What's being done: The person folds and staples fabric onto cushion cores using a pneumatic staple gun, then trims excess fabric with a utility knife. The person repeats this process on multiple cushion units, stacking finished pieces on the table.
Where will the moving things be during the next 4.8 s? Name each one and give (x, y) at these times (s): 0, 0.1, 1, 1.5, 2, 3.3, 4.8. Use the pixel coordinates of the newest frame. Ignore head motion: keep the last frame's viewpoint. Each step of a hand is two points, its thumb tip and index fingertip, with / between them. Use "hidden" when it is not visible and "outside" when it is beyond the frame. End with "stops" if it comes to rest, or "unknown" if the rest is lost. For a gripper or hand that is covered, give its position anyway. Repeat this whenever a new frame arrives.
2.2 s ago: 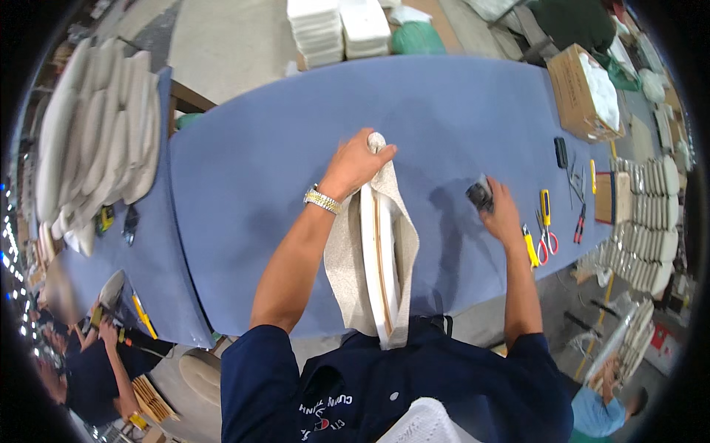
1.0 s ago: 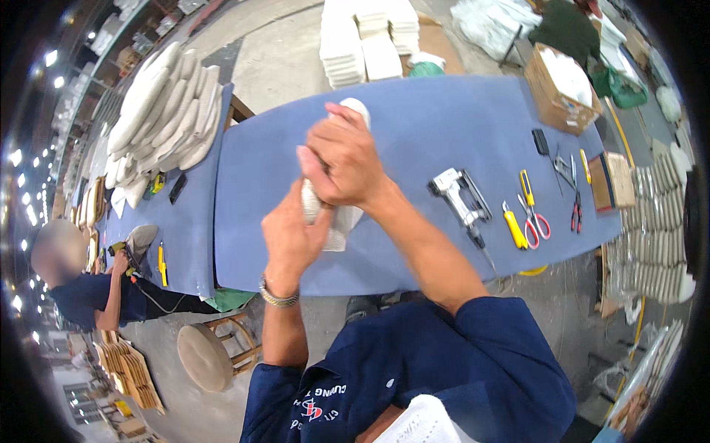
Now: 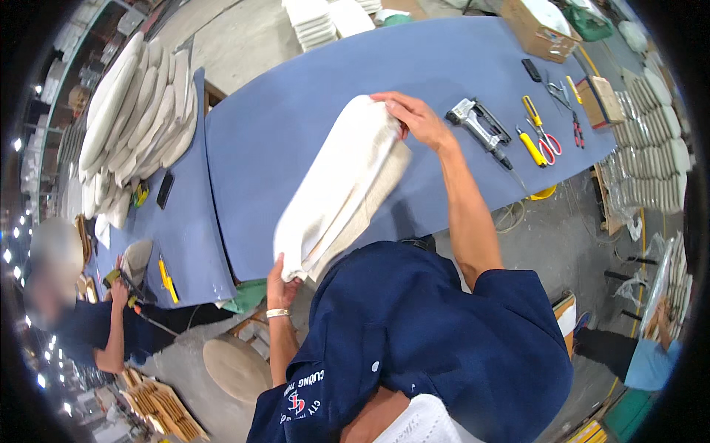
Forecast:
beige fabric-covered cushion: (342, 186) (350, 173) (358, 163) (374, 166) (385, 146) (392, 137) (370, 113)
left hand: (278, 255)/(290, 255) (301, 243)/(315, 246) (280, 218)/(296, 223) (334, 250)/(350, 253) (401, 127)/(362, 101) (368, 79)/(368, 74) (374, 58)/(377, 85)
right hand: (388, 99)/(373, 104) (383, 89)/(368, 101) (410, 101)/(411, 99) (410, 64)/(406, 61) (363, 73)/(359, 76) (388, 61)/(389, 69) (378, 71)/(381, 80)

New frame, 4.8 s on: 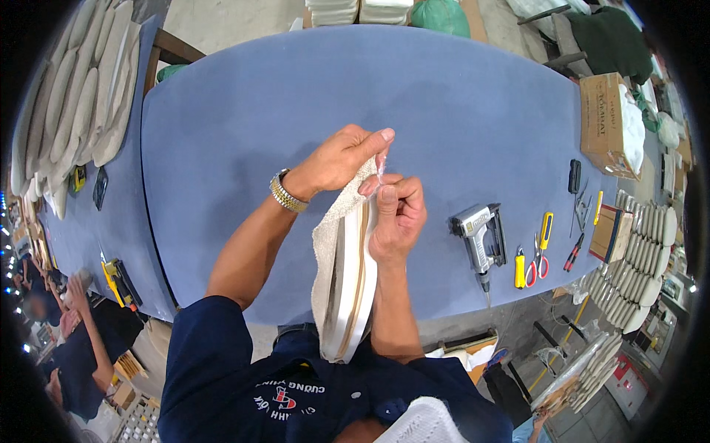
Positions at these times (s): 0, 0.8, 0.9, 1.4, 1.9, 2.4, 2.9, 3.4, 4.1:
beige fabric-covered cushion: (346, 260) (378, 266) (376, 263) (375, 261) (370, 255) (383, 253) (388, 250) (383, 246) (351, 243)
silver pneumatic staple gun: (479, 235) (477, 226) (477, 225) (495, 233) (462, 230) (483, 219) (476, 215) (469, 219) (478, 212)
left hand: (392, 131)/(376, 174) (420, 190)/(427, 149) (417, 195)/(424, 146) (416, 201)/(425, 140) (411, 205)/(425, 136) (431, 172)/(446, 155) (449, 137)/(429, 172) (442, 131)/(425, 168) (390, 113)/(376, 134)
right hand: (387, 186)/(384, 196) (473, 246)/(495, 227) (470, 244)/(493, 217) (473, 248)/(479, 188) (460, 254)/(440, 187) (478, 248)/(455, 174) (466, 230)/(448, 172) (457, 234)/(438, 165) (468, 230)/(477, 183)

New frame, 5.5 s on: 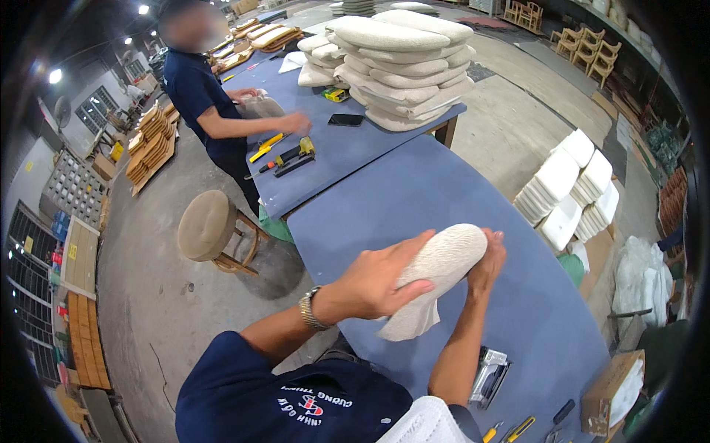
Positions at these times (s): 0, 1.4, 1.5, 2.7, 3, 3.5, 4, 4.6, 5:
beige fabric-covered cushion: (435, 271) (381, 289) (381, 289) (386, 350) (390, 343) (399, 357) (393, 355) (398, 344) (402, 343)
left hand: (427, 290)/(428, 230) (320, 313)/(321, 325) (320, 313)/(321, 325) (432, 346)/(446, 321) (438, 353)/(457, 334) (435, 339)/(444, 328) (426, 360)/(458, 329) (431, 355)/(454, 347) (432, 354)/(450, 345)
right hand: (500, 231)/(469, 237) (451, 274)/(455, 271) (452, 272)/(456, 269) (449, 342)/(465, 329) (458, 351)/(463, 347) (431, 362)/(452, 356) (449, 354)/(455, 354) (445, 358)/(461, 355) (446, 356)/(451, 357)

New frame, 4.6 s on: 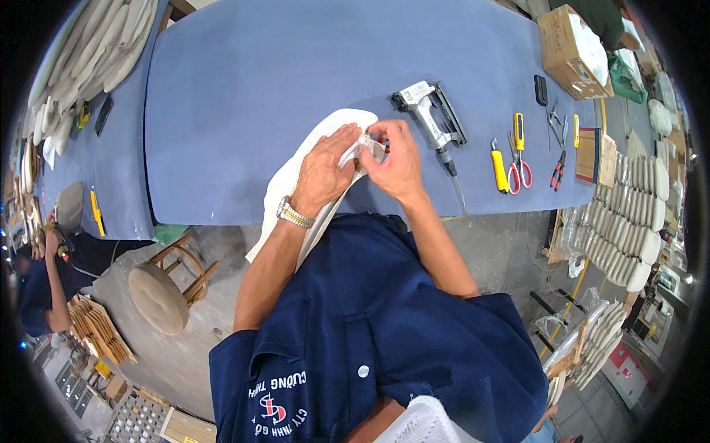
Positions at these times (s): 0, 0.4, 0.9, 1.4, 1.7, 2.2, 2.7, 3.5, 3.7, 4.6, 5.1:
beige fabric-covered cushion: (311, 188) (311, 184) (308, 193) (308, 190) (309, 184) (309, 181) (310, 170) (304, 174) (303, 174) (309, 171) (313, 181)
silver pneumatic staple gun: (430, 116) (430, 116) (430, 116) (430, 116) (431, 112) (409, 160) (394, 159) (392, 158) (395, 164) (388, 154) (437, 149)
left hand: (350, 159)/(359, 130) (348, 158)/(352, 134) (358, 124)/(357, 103) (357, 157)/(347, 112) (358, 151)/(343, 114) (355, 155)/(342, 117) (343, 157)/(344, 112) (341, 156)/(335, 114) (339, 156)/(334, 117) (348, 152)/(344, 116) (359, 145)/(337, 113)
right hand: (364, 148)/(373, 129) (362, 145)/(366, 141) (354, 148)/(359, 146) (378, 146)/(382, 124) (410, 118)/(426, 91) (398, 182)/(401, 137) (383, 183)/(385, 138) (382, 180)/(381, 135) (380, 183)/(383, 138) (382, 185)/(376, 135) (444, 159)/(453, 136)

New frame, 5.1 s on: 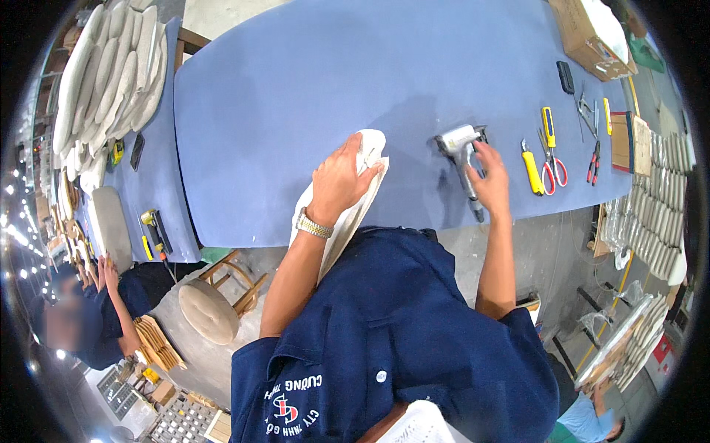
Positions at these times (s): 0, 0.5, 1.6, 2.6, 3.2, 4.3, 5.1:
beige fabric-covered cushion: (342, 205) (356, 208) (345, 221) (339, 216) stops
yellow utility knife: (531, 171) (526, 159) (346, 185) (366, 174) (361, 180) (361, 190) (369, 174)
left hand: (383, 165)/(358, 135) (388, 175)/(363, 133) (354, 182)/(345, 158) (360, 184)/(351, 157) (360, 190)/(348, 169) (362, 194)/(355, 166) (367, 184)/(358, 157)
right hand: (474, 166)/(481, 141) (521, 161)/(529, 157) (382, 167)/(385, 172) (375, 159)/(376, 164) (380, 158)/(383, 165) (382, 168)/(386, 171) (377, 165)/(383, 166)

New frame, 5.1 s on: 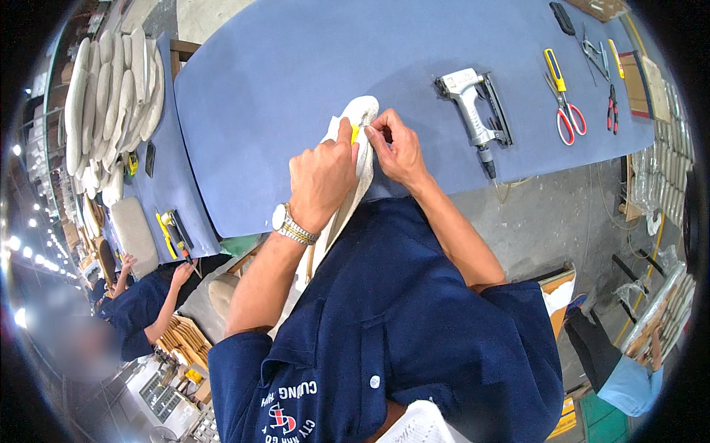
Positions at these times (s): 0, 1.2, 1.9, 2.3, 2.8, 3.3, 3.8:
beige fabric-covered cushion: (342, 188) (331, 177) (341, 183) (339, 181) (340, 179) (351, 191) (339, 188)
yellow utility knife: (354, 134) (410, 137) (398, 180) (397, 184) (394, 185) (397, 87) (397, 87)
left hand: (357, 147)/(345, 122) (380, 138)/(376, 113) (371, 139)/(364, 134) (371, 141)/(365, 141) (361, 133)/(357, 139) (272, 211)/(278, 213) (285, 235)/(288, 227)
right hand: (367, 127)/(375, 128) (400, 138)/(389, 127) (391, 170)/(399, 172) (391, 179)/(403, 175) (388, 185)/(400, 177) (425, 72)/(426, 61) (396, 87)/(392, 88)

